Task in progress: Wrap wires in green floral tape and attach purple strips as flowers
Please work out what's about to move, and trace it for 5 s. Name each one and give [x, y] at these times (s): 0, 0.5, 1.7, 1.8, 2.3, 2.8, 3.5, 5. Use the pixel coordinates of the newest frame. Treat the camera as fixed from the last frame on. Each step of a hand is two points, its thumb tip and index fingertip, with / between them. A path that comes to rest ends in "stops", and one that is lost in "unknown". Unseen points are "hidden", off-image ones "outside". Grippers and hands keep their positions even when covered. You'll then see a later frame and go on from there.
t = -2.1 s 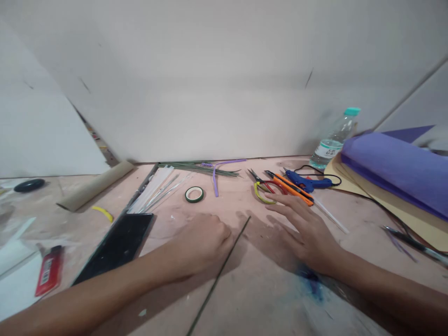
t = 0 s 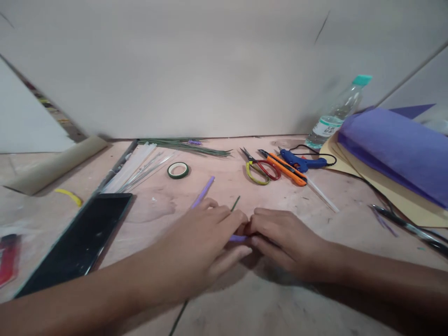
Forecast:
long purple paper strip: [227, 237] [219, 211] [226, 211] [228, 221] [237, 233] [243, 233] [240, 233] [249, 235]
left hand: [245, 243]/[239, 239] [230, 210]/[224, 221] [227, 212]/[218, 216] [231, 222]/[220, 225] [241, 241]/[228, 244] [245, 239]/[228, 254] [247, 242]/[238, 256] [251, 239]/[239, 262]
right hand: [252, 235]/[252, 244] [246, 226]/[242, 227] [250, 218]/[244, 197] [247, 219]/[241, 211] [247, 234]/[256, 245] [255, 249]/[243, 233] [255, 238]/[255, 236] [258, 251]/[256, 250]

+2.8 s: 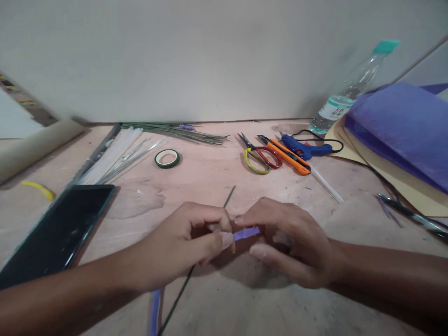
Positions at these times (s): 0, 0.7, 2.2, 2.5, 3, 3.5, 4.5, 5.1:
long purple paper strip: [238, 236] [234, 237] [247, 243] [241, 239] [239, 240] [239, 236] [229, 221] [235, 220]
left hand: [240, 239]/[220, 256] [243, 242]/[232, 258] [248, 241]/[233, 265] [245, 236]/[229, 256] [242, 237]/[236, 253] [242, 230]/[235, 254] [233, 226]/[226, 244] [233, 221]/[232, 254]
right hand: [253, 251]/[238, 234] [253, 238]/[253, 238] [256, 255]/[254, 256] [249, 248]/[244, 248] [249, 243]/[244, 244] [246, 237]/[246, 239] [259, 208]/[250, 206] [256, 227]/[250, 225]

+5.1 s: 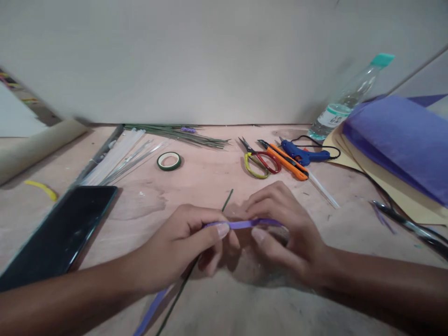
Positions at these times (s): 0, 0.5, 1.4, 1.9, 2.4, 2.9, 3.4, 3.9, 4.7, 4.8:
long purple paper strip: [236, 225] [235, 228] [239, 231] [239, 239] [240, 239] [237, 245] [241, 249] [243, 253] [242, 257] [242, 257]
left hand: [233, 226]/[232, 258] [231, 228]/[232, 261] [231, 228]/[235, 258] [241, 238]/[237, 267] [241, 238]/[236, 267] [242, 246]/[224, 282] [241, 248]/[228, 284] [244, 251]/[232, 285] [236, 255]/[230, 268] [237, 257]/[230, 268]
right hand: [255, 232]/[249, 230] [249, 238]/[245, 235] [256, 245]/[254, 244] [251, 250]/[237, 242] [251, 251]/[250, 252] [252, 253]/[243, 260] [263, 269]/[245, 268] [254, 258]/[246, 256] [245, 257]/[247, 263] [246, 258]/[250, 266]

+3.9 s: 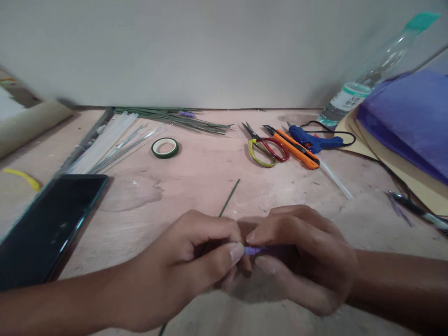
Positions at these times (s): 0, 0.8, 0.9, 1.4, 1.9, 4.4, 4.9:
long purple paper strip: [250, 250] [248, 253] [248, 253] [248, 250] [242, 230] [251, 230] [217, 189]
left hand: [252, 248]/[238, 287] [241, 251]/[235, 265] [242, 253]/[234, 266] [248, 252]/[237, 258] [242, 231]/[237, 239] [251, 246]/[251, 286] [219, 205]/[221, 243]
right hand: [263, 255]/[255, 255] [252, 254]/[255, 261] [253, 255]/[258, 265] [254, 250]/[254, 256] [250, 239]/[255, 243] unknown

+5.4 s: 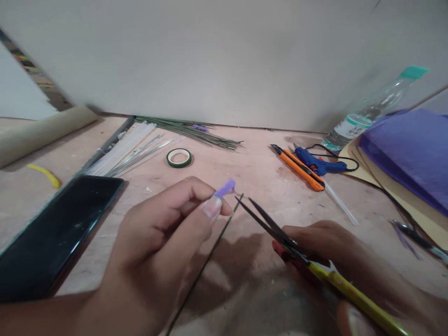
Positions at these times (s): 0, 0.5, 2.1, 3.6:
long purple paper strip: [223, 191] [234, 205] [234, 210] [235, 210]
left hand: [225, 204]/[221, 235] [235, 219]/[241, 259] [231, 228]/[237, 276] [233, 222]/[233, 261]

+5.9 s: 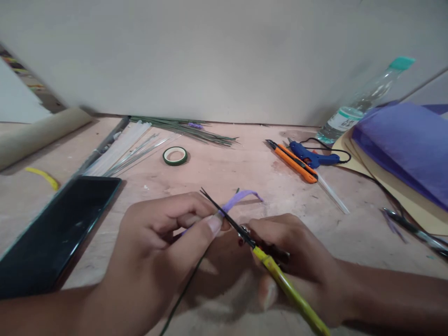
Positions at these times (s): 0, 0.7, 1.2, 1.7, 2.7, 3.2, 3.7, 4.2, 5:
long purple paper strip: [230, 203] [230, 193] [231, 192] [234, 198] [232, 199] [235, 206] [238, 212] [237, 209] [240, 213]
red and yellow scissors: hidden [256, 240] [261, 241] [258, 240] [260, 246] [258, 252] [261, 258] stops
left hand: [224, 220]/[225, 246] [223, 212]/[221, 237] [224, 211]/[215, 238] [224, 212]/[216, 243] [218, 217]/[207, 258] [215, 226]/[203, 281] [222, 225]/[209, 279] [222, 222]/[207, 270] [231, 227]/[227, 260]

